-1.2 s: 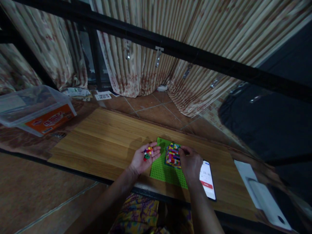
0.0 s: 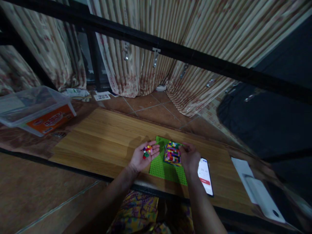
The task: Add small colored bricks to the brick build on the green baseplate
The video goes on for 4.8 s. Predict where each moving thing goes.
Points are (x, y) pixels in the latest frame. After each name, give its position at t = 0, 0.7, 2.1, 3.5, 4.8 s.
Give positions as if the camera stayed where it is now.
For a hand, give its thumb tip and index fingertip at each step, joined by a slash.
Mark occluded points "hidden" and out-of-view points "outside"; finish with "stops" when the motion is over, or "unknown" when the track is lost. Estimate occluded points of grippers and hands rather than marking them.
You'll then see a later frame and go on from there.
right hand: (182, 146)/(182, 144) (150, 158)/(146, 155) (183, 148)/(181, 147) (169, 152)/(166, 149) (186, 152)/(184, 150)

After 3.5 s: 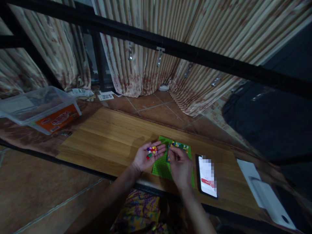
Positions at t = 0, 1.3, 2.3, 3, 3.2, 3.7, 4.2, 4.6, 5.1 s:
right hand: (172, 151)/(169, 149) (190, 152)/(188, 150) (187, 147)/(185, 147) (188, 147)/(187, 147) (188, 147)/(187, 148) (161, 154)/(157, 151) (159, 153)/(156, 152) (174, 156)/(171, 152) (190, 157)/(189, 155)

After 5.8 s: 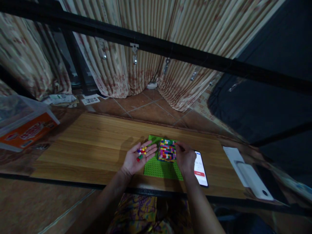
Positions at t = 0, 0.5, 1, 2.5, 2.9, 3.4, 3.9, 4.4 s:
small yellow brick: hidden hidden hidden (148, 147) (147, 149) (164, 144) (183, 149) (177, 143)
left hand: (142, 144)/(151, 142) (142, 144)/(151, 142) (142, 144)/(151, 142) (147, 149)/(148, 148) stops
right hand: (178, 145)/(175, 144) (177, 145)/(175, 144) (177, 143)/(176, 142) (150, 149)/(147, 147) (149, 149)/(144, 148) (165, 147)/(162, 147) (182, 150)/(182, 148) (177, 144)/(177, 142)

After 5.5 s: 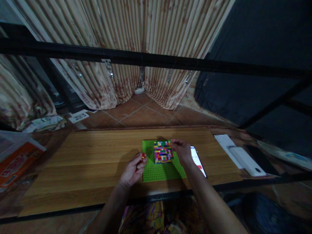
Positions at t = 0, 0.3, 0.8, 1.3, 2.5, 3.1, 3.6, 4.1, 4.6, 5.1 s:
handful of small colored bricks: (143, 157) (143, 158) (140, 167) (142, 164) (142, 161) stops
right hand: (170, 143)/(171, 142) (170, 143)/(169, 143) (146, 157)/(142, 157) (148, 159)/(144, 158) (158, 148)/(156, 147) stops

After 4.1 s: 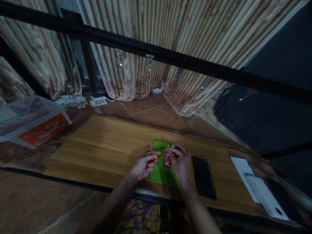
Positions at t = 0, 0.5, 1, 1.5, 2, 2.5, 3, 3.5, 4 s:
left hand: (156, 156)/(160, 154) (156, 157)/(159, 154) (157, 156)/(159, 153) (155, 155)/(159, 151) (158, 157)/(161, 155) (156, 155)/(159, 154) (155, 154)/(160, 153) (154, 152)/(160, 153) (151, 149)/(160, 152)
right hand: (172, 150)/(168, 149) (172, 150)/(168, 149) (172, 149)/(168, 148) (158, 161)/(155, 156) (159, 160)/(156, 159) (166, 160)/(164, 157) (178, 156)/(174, 152) (178, 150)/(174, 149) (172, 149)/(170, 149)

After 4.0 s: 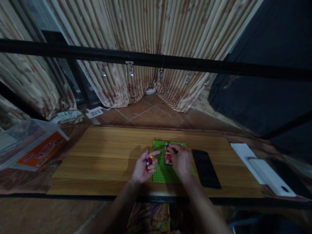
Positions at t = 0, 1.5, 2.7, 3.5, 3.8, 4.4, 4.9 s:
right hand: (170, 147)/(168, 148) (161, 156)/(156, 153) (158, 159)/(152, 158) (173, 148)/(169, 148) (173, 147)/(170, 147) stops

